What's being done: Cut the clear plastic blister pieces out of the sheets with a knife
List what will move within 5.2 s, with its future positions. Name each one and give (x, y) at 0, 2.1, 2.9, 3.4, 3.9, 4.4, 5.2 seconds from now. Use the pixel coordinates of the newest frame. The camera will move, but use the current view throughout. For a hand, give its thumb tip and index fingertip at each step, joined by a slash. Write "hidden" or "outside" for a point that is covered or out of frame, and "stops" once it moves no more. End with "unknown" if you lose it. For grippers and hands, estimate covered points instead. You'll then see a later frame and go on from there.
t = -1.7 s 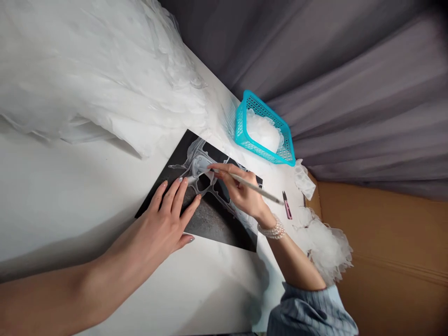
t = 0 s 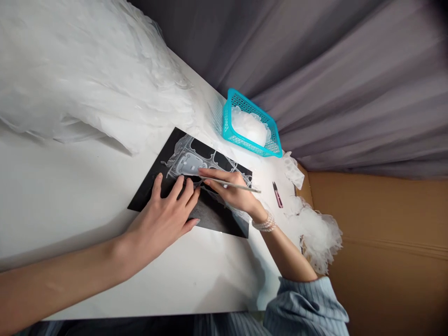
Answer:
white-handled craft knife: (231, 184) (370, 235) (271, 201) (276, 237) (266, 224) (254, 231) (235, 252)
clear plastic blister sheet: (206, 170) (198, 191) (184, 184) stops
clear plastic blister piece: (190, 165) (275, 170) (228, 195) stops
clear plastic blister piece: hidden (176, 177) (190, 174) stops
left hand: (194, 212)/(198, 187) (248, 167)/(267, 138) (217, 220)/(219, 203) (203, 233)/(214, 221) (229, 254)/(226, 216) (219, 252)/(220, 217) (218, 251)/(216, 217)
right hand: (206, 181)/(197, 169) (323, 196)/(325, 198) (258, 193)/(245, 193) (255, 222)/(245, 213) (240, 218)/(231, 216) (233, 221)/(223, 217) (226, 223)/(218, 213)

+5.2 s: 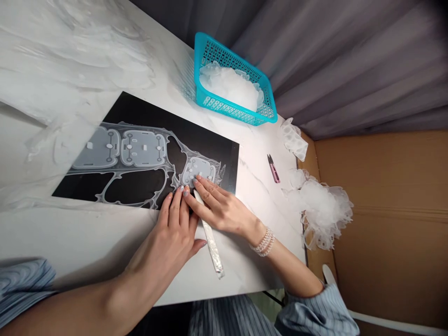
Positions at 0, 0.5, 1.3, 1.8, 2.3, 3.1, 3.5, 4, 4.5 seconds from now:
white-handled craft knife: (209, 236) (216, 233) (218, 233) (265, 142) (278, 129) (252, 271) (291, 184) (277, 187) (273, 204)
clear plastic blister piece: (199, 173) (199, 173) (199, 173) (217, 160) (236, 156) (207, 184) (208, 190) (209, 203) (203, 209)
left hand: (200, 234)/(193, 199) (201, 237)/(195, 200) (202, 236)/(201, 202) (201, 236)/(203, 200) (202, 236)/(202, 201) (205, 175)/(216, 174) (220, 184)/(223, 180) (218, 190)/(223, 198) (219, 212)/(219, 218)
right hand: (200, 205)/(188, 193) (204, 205)/(191, 194) (205, 205)/(191, 195) (243, 137)/(235, 138) (259, 133)/(253, 131) (217, 235)/(200, 223) (258, 169)/(258, 182) (223, 184)/(248, 179) (216, 201)/(248, 189)

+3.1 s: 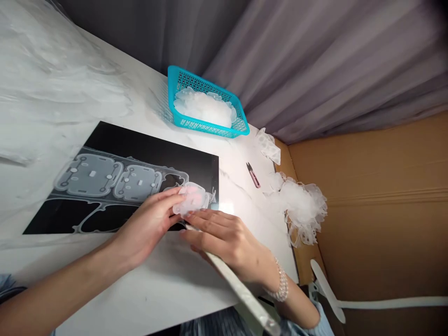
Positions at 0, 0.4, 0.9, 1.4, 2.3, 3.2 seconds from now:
white-handled craft knife: (230, 275) (258, 191) (244, 195) (240, 210) (228, 236) (246, 215)
clear plastic blister piece: (190, 199) (190, 205) (191, 217) (185, 223) (180, 230) hidden
left hand: (185, 191)/(197, 189) (198, 199)/(202, 193) (196, 205)/(202, 211) (198, 225)/(199, 231) (195, 237)/(193, 244) unknown
right hand: (198, 248)/(180, 238) (229, 180)/(232, 192) (197, 198)/(222, 191) (191, 215)/(221, 200) (195, 209)/(220, 218) (206, 208)/(227, 207)

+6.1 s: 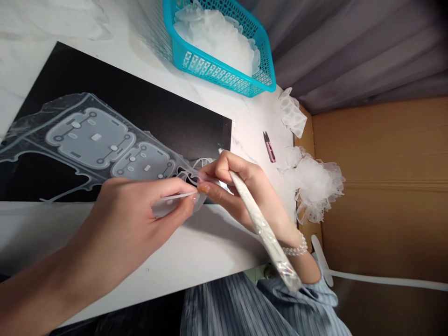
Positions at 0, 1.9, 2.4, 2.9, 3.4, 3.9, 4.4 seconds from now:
white-handled craft knife: (255, 215) (358, 211) (276, 186) (245, 170) (240, 149) (208, 148) (201, 152)
clear plastic blister sheet: (115, 154) hidden (155, 154) (146, 152) (140, 139) (121, 131) (121, 131)
clear plastic blister piece: (143, 163) hidden (172, 148) (172, 135) (175, 130) stops
right hand: (195, 187)/(232, 187) (339, 178)/(339, 190) (272, 170)/(274, 177) (233, 155)/(245, 160) (206, 137)/(198, 133) (169, 146)/(160, 145) (163, 145)/(153, 145)

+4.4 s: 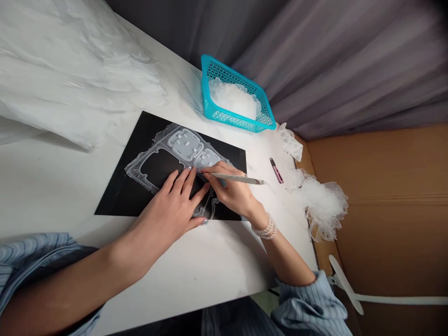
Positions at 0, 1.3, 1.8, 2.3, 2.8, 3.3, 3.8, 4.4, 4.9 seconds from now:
white-handled craft knife: (234, 177) (281, 133) (288, 139) (298, 145) (299, 279) (269, 197) (262, 219) (277, 197) (281, 198)
clear plastic blister sheet: (178, 163) (196, 167) (200, 169) stops
clear plastic blister piece: (207, 160) (233, 149) (252, 141) (252, 142) (198, 178) (195, 184) (197, 190) (193, 187) (189, 179)
left hand: (202, 214)/(207, 180) (197, 214)/(207, 183) (200, 214)/(207, 183) (202, 205)/(207, 183) (215, 173)/(217, 176) (221, 185)/(217, 188) (220, 196)/(215, 201) (219, 188)/(214, 186) (218, 177)/(213, 173)
right hand: (208, 173)/(198, 173) (258, 130)/(253, 130) (273, 136)/(273, 130) (277, 137)/(277, 132) (228, 244)/(207, 220) (226, 178)/(248, 178) (229, 187)/(254, 204) (228, 180)/(248, 182) (232, 170)/(252, 179)

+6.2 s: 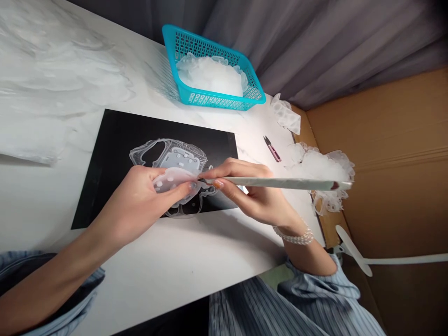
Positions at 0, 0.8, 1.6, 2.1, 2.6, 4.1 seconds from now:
white-handled craft knife: (273, 183) (245, 196) (244, 183) (241, 195) (229, 207) (282, 234)
clear plastic blister piece: (176, 183) hidden (172, 180) (171, 183) (170, 186) (177, 202)
right hand: (214, 183)/(202, 183) (197, 183)/(190, 184) (205, 168)/(226, 173) (192, 179)/(220, 176) (196, 180)/(221, 188) (214, 204)/(269, 226)

